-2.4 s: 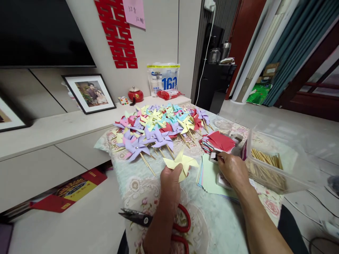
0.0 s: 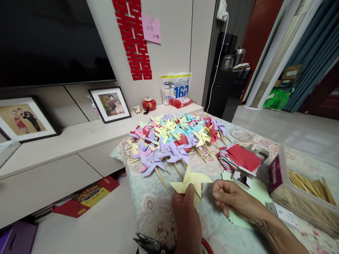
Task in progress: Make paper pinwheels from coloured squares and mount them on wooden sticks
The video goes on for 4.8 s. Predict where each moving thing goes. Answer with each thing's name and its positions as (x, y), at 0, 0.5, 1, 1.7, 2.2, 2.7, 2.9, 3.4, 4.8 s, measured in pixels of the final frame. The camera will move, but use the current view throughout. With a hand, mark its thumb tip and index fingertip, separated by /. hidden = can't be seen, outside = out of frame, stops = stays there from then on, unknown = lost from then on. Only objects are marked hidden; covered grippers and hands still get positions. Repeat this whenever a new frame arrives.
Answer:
pale yellow paper pinwheel: (191, 183) (194, 182) (199, 184) (202, 185) (203, 185) (203, 186) (203, 186) (205, 186) (209, 188)
left hand: (194, 183)/(193, 180) (198, 182)/(197, 182) (203, 184)/(198, 179) (208, 186)/(205, 178) (210, 187)/(205, 180) (209, 188)/(206, 185) (210, 188)/(206, 182) (212, 188)/(208, 182) (218, 189)/(213, 180)
right hand: (211, 194)/(216, 198) (222, 186)/(220, 188) (216, 189)/(215, 192) (210, 188)/(210, 191) (211, 187)/(212, 192) (212, 187)/(212, 192) (212, 187)/(212, 191) (210, 188)/(208, 167) (213, 187)/(208, 171)

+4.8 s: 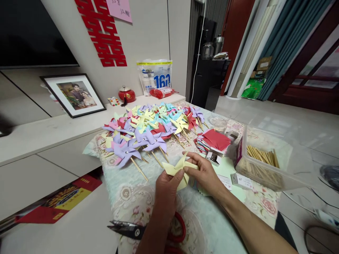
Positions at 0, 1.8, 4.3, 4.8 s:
left hand: (186, 168)/(184, 162) (182, 170)/(182, 167) (186, 172)/(183, 172) (181, 169)/(177, 169)

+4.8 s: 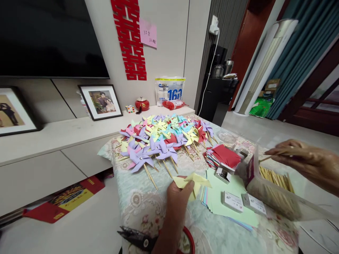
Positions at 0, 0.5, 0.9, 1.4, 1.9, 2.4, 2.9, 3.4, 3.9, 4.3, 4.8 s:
pale yellow paper pinwheel: (192, 182) (174, 175) (185, 178) (193, 173) (203, 166) (220, 168) (208, 174) (203, 180) stops
wooden stick: hidden (196, 211) (196, 211) (196, 211) (200, 222) (203, 190) (188, 181) (194, 168) (199, 171) stops
left hand: (193, 181)/(188, 180) (178, 173)/(174, 173) (189, 178)/(183, 177) (184, 178)/(180, 175) (187, 191)/(180, 192) (190, 168)/(187, 175) (188, 169)/(185, 166) (192, 173)/(191, 169) (196, 177)/(197, 172) stops

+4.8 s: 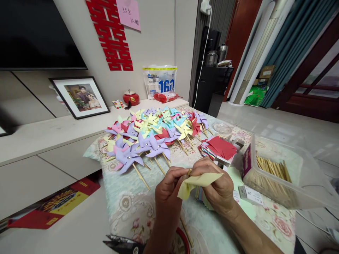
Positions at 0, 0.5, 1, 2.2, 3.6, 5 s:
pale yellow paper pinwheel: (198, 181) (193, 183) (193, 183) (192, 182) (183, 169) (188, 171)
wooden stick: (189, 174) hidden hidden hidden (183, 202) (184, 207)
left hand: (189, 178)/(189, 173) (190, 181)/(189, 175) (187, 181)/(189, 176) (185, 183)/(189, 177) (190, 181)/(186, 174) (194, 183)/(191, 178)
right hand: (197, 174)/(191, 177) (196, 176)/(188, 178) (195, 177)/(187, 169) (197, 173)/(190, 173) (197, 166)/(189, 158) (195, 165)/(191, 164)

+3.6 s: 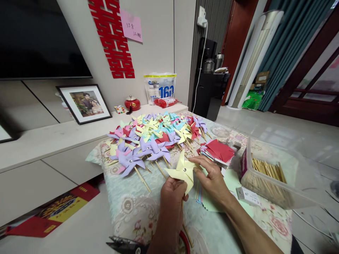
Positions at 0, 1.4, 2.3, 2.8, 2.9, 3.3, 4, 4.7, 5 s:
pale yellow paper pinwheel: (183, 171) (187, 173) (184, 171) (190, 175) (189, 175) (184, 173) (181, 172) (184, 169) (178, 168)
left hand: (190, 182)/(185, 176) (193, 184)/(190, 180) (190, 183)/(188, 178) (188, 184)/(188, 183) (189, 185)/(189, 184) (189, 182)/(186, 174) (188, 184)/(185, 177) (190, 183)/(187, 177) (186, 177)/(181, 169)
right hand: (196, 168)/(188, 161) (194, 167)/(190, 166) (197, 165)/(187, 163) (190, 168)/(193, 171) (190, 168)/(194, 172) (191, 170)/(191, 167) (186, 176)/(182, 173) (189, 176)/(184, 174) (192, 169)/(189, 164)

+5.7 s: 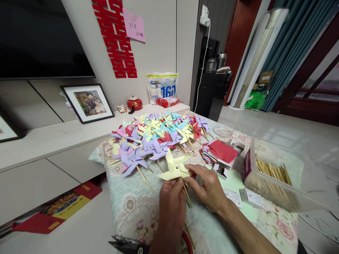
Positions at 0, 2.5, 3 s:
pale yellow paper pinwheel: (176, 168) (175, 143) (175, 143)
wooden stick: (188, 194) (180, 158) (180, 158)
wooden stick: (190, 234) (177, 208) (190, 191)
small metal thumbtack: (177, 167) (175, 142) (175, 142)
left hand: (186, 175)/(181, 166) outside (172, 172)/(170, 169)
right hand: (187, 177)/(184, 167) (173, 205)/(181, 205) (187, 175)/(191, 179)

